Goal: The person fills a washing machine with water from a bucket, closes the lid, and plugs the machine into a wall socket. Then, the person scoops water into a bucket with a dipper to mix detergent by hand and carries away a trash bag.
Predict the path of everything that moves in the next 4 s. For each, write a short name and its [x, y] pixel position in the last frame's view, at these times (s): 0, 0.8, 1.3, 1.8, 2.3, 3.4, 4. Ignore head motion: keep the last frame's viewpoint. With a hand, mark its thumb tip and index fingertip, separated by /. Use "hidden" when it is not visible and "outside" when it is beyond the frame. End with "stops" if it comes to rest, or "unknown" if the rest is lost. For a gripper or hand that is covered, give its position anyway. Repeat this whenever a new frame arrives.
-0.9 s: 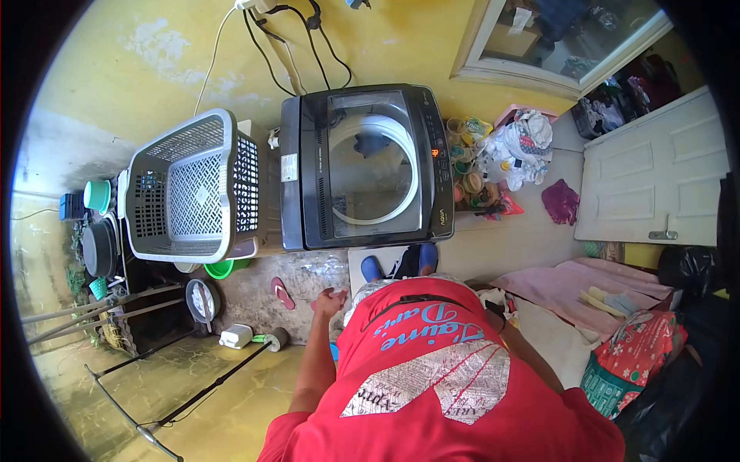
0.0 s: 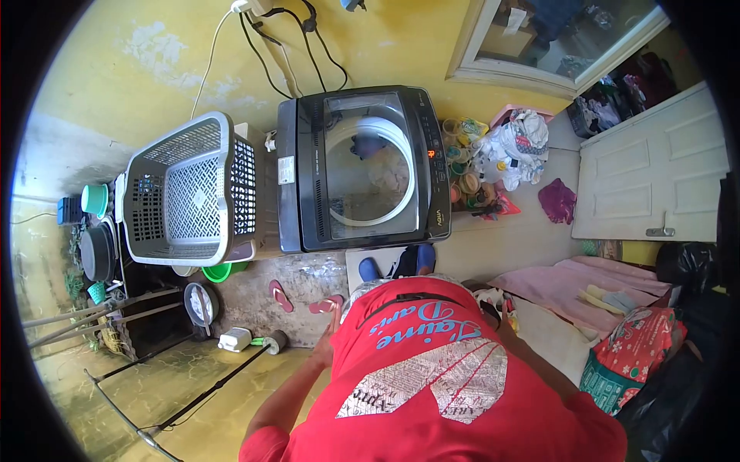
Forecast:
left hand: [357, 346]/[351, 315] [358, 332]/[360, 304] [359, 329]/[362, 303] stops
right hand: [483, 326]/[482, 312] [482, 297]/[472, 302] [474, 324]/[470, 311] [480, 315]/[477, 308] [477, 317]/[477, 305] [479, 314]/[476, 300] [485, 292]/[476, 297]

